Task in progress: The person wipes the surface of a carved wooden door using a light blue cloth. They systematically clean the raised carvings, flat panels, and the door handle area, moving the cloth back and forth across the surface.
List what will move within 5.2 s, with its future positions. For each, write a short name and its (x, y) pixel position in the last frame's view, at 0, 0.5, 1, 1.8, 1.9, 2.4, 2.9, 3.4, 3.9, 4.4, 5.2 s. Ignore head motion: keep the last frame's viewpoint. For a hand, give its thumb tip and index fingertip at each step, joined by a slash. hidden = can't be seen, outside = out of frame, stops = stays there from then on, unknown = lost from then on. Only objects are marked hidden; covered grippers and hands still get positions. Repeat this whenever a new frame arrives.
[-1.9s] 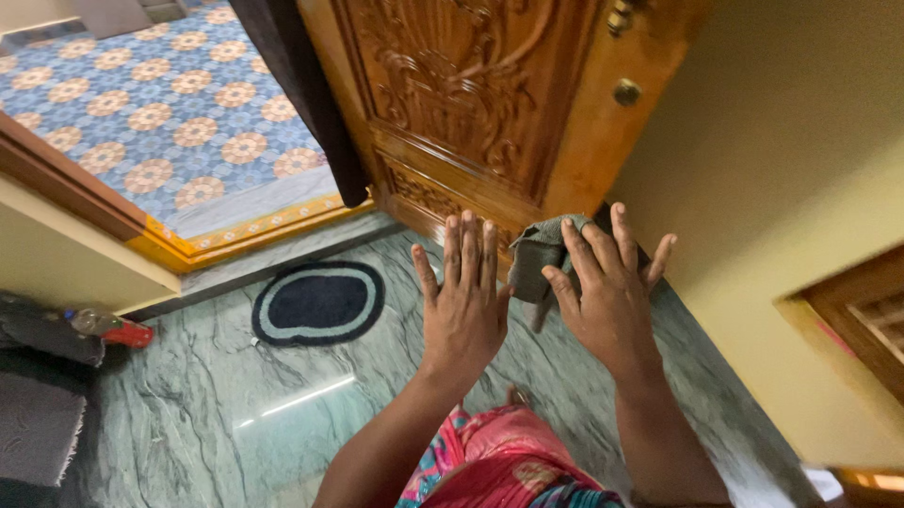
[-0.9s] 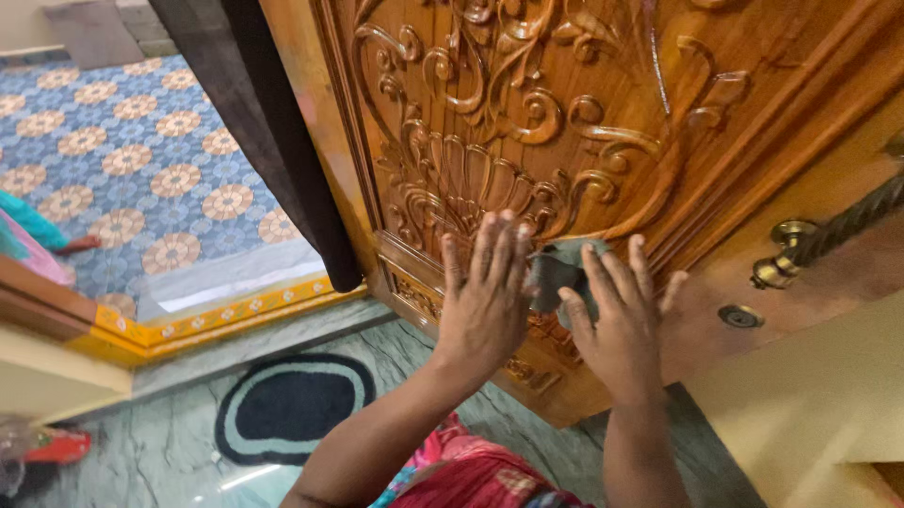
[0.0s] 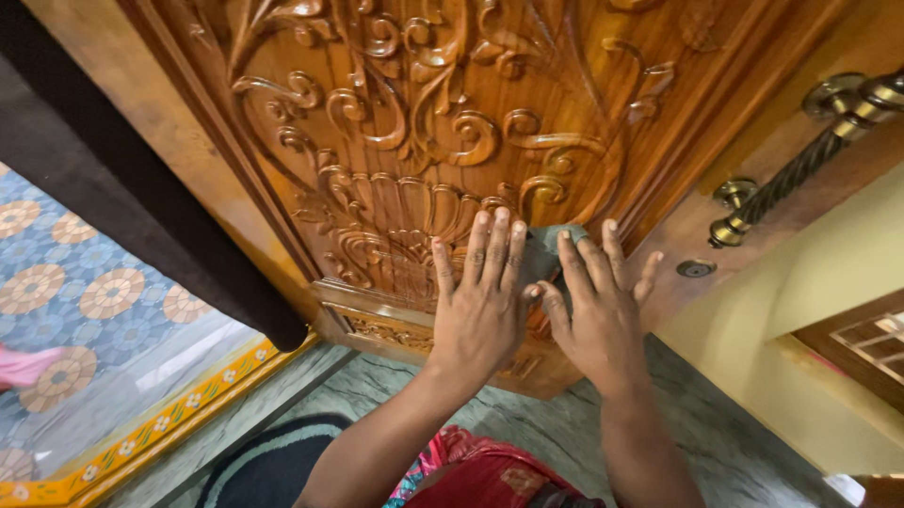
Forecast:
light blue cloth: (551, 253) (552, 250) (555, 253) (578, 110) (574, 93) (561, 109) (557, 143) (529, 116) (580, 130) (644, 184) (717, 85)
left hand: (531, 286)/(515, 224) (533, 284)/(519, 222) (530, 286)/(524, 221) (376, 98)/(355, 28) (375, 93)/(351, 26) (355, 98)/(322, 46) (370, 110)/(343, 66) (368, 122)/(344, 80) (364, 118)/(338, 76) (357, 113)/(328, 71) (345, 107)/(316, 63)
right hand: (542, 289)/(567, 239) (540, 287)/(565, 237) (535, 291)/(574, 242) (536, 144)/(612, 85) (525, 127)/(607, 74) (517, 127)/(569, 87) (509, 150)/(556, 116) (460, 111)/(476, 66) (541, 129)/(585, 91) (585, 185)/(637, 164) (652, 94)/(703, 45)

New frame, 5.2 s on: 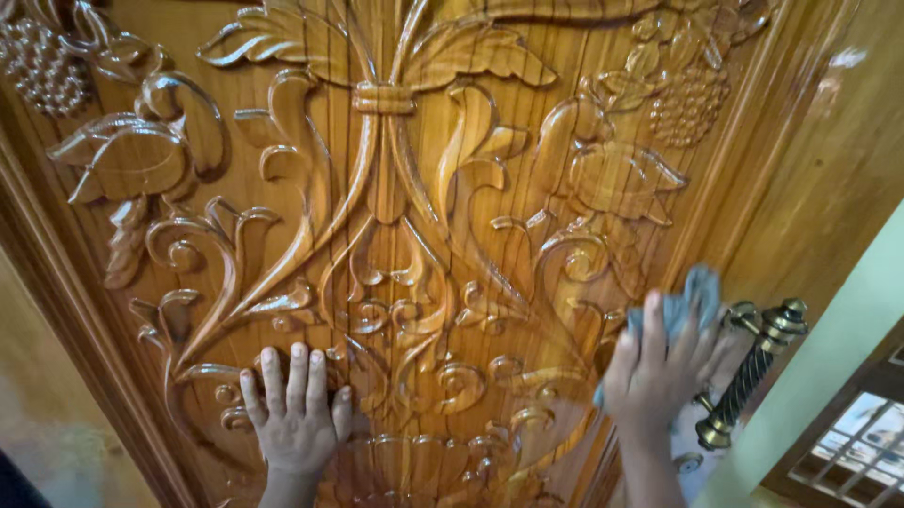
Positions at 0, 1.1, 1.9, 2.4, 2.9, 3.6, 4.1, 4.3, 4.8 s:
light blue cloth: (675, 319) (476, 424) (500, 409) (470, 473) outside outside outside outside outside
left hand: (344, 385)/(317, 352) (370, 398)/(346, 366) (352, 405)/(327, 372) (375, 415)/(343, 380) outside outside outside outside/(158, 484) outside
right hand: (628, 330)/(649, 293) (435, 431)/(414, 411) (465, 417)/(460, 390) (465, 496)/(461, 452) outside/(464, 469) outside/(377, 484) outside outside/(256, 478) (215, 390)/(200, 364)

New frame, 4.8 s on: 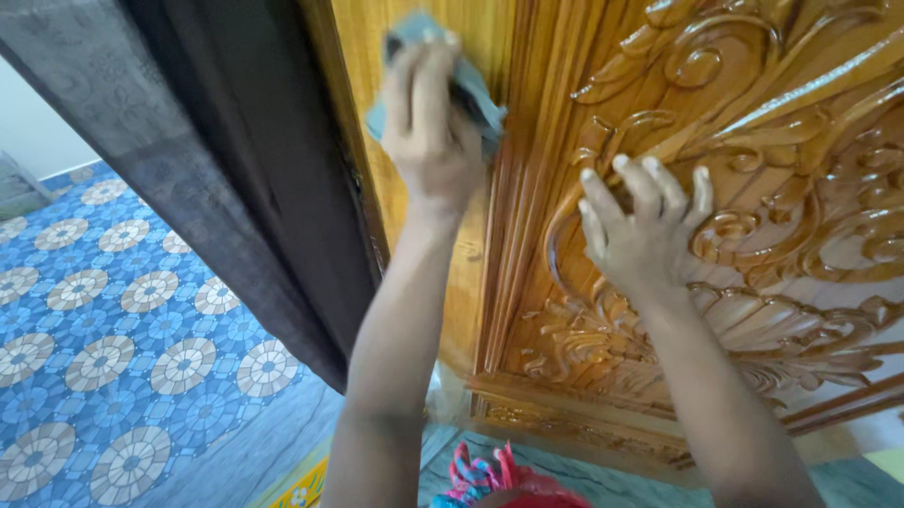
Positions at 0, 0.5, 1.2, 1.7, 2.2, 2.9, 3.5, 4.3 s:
light blue cloth: (438, 87) (367, 82) (434, 98) (437, 202) (447, 294) (466, 184) (578, 245) (625, 186)
left hand: (437, 90)/(446, 49) (461, 63)/(430, 3) (498, 121)/(556, 80) (499, 224)/(483, 179) (495, 314)/(482, 286) (543, 224)/(520, 171) (603, 319)/(637, 288) (536, 213)/(532, 168)
right hand: (584, 210)/(585, 182) (581, 238)/(577, 206) (578, 235)/(576, 209) (576, 238)/(575, 214) (584, 232)/(581, 209) (582, 233)/(593, 210) (611, 273)/(614, 255) (550, 229)/(552, 196)

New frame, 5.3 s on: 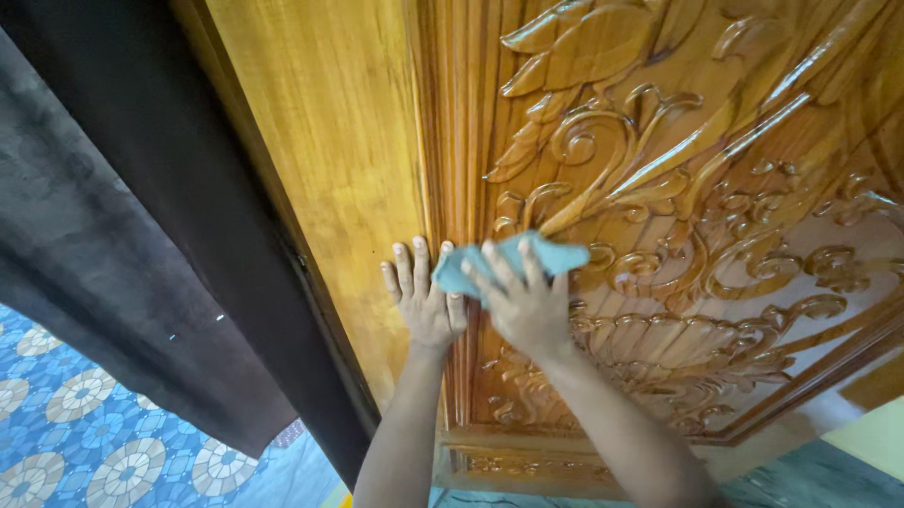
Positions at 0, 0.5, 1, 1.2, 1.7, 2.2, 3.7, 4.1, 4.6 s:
light blue cloth: (506, 264) (544, 293) (565, 255) (547, 289) (554, 165) (549, 246) (515, 301) (534, 252) (612, 321)
left hand: (455, 283)/(445, 246) (474, 290)/(436, 260) (472, 289)/(437, 260) (473, 289)/(440, 260) (467, 287)/(432, 259) (470, 292)/(436, 262) (465, 304)/(444, 271) stops
right hand: (492, 289)/(470, 266) (529, 310)/(518, 286) (543, 269)/(535, 255) (543, 299)/(527, 290) (546, 203)/(554, 178) (533, 272)/(537, 254) (501, 319)/(504, 310) (525, 271)/(518, 260) (593, 333)/(604, 319)

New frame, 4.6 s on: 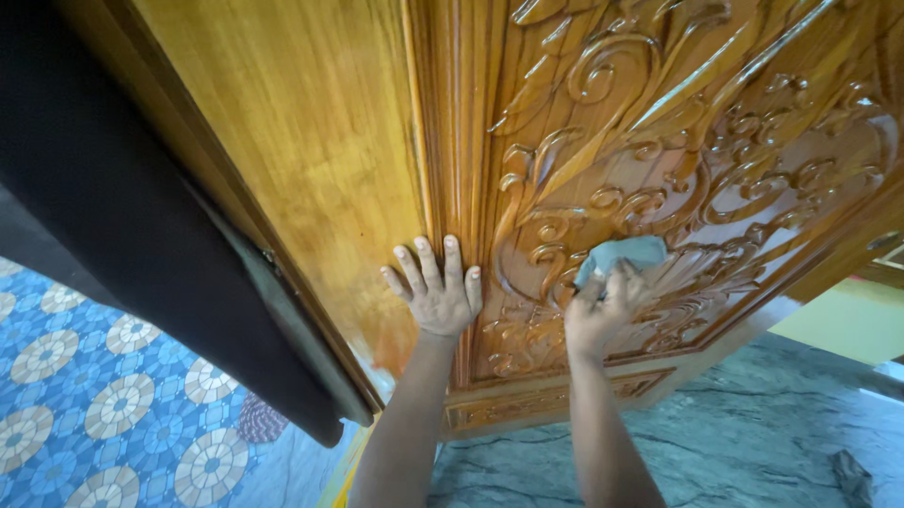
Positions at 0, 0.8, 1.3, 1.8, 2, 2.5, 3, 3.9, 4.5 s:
light blue cloth: (619, 260) (574, 313) (573, 263) (663, 260) (659, 259) (724, 252) (758, 245) (754, 153) (703, 10)
left hand: (473, 267)/(447, 237) (470, 269)/(445, 239) (468, 268)/(440, 238) (470, 268)/(439, 237) (470, 267)/(436, 237) (467, 268)/(433, 237) (468, 266)/(436, 234) (611, 248)/(591, 216) (550, 132)/(542, 77)
right hand: (601, 274)/(610, 259) (556, 333)/(569, 319) (545, 283)/(554, 265) (657, 271)/(651, 271) (657, 273)/(653, 260) (702, 271)/(720, 246) (749, 256)/(748, 243) (714, 187)/(733, 143) (660, 48)/outside

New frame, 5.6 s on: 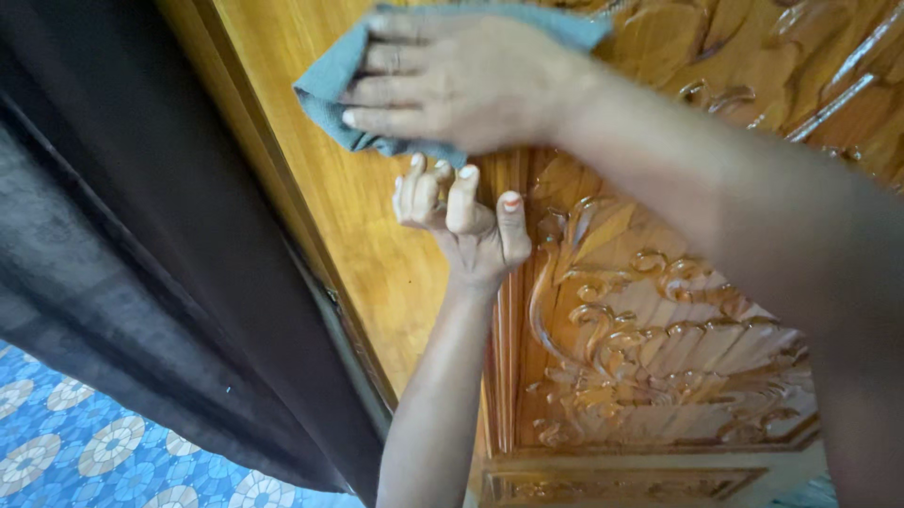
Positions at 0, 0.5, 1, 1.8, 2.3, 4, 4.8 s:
light blue cloth: (410, 78) (435, 78) (457, 78) (387, 159) (338, 153) (358, 150) (424, 322)
left hand: (512, 191)/(472, 172) (490, 193)/(444, 172) (372, 212)/(352, 188) (254, 136)/(248, 133) (334, 112)/(304, 87) (471, 94)/(397, 39) (504, 319)/(456, 283)

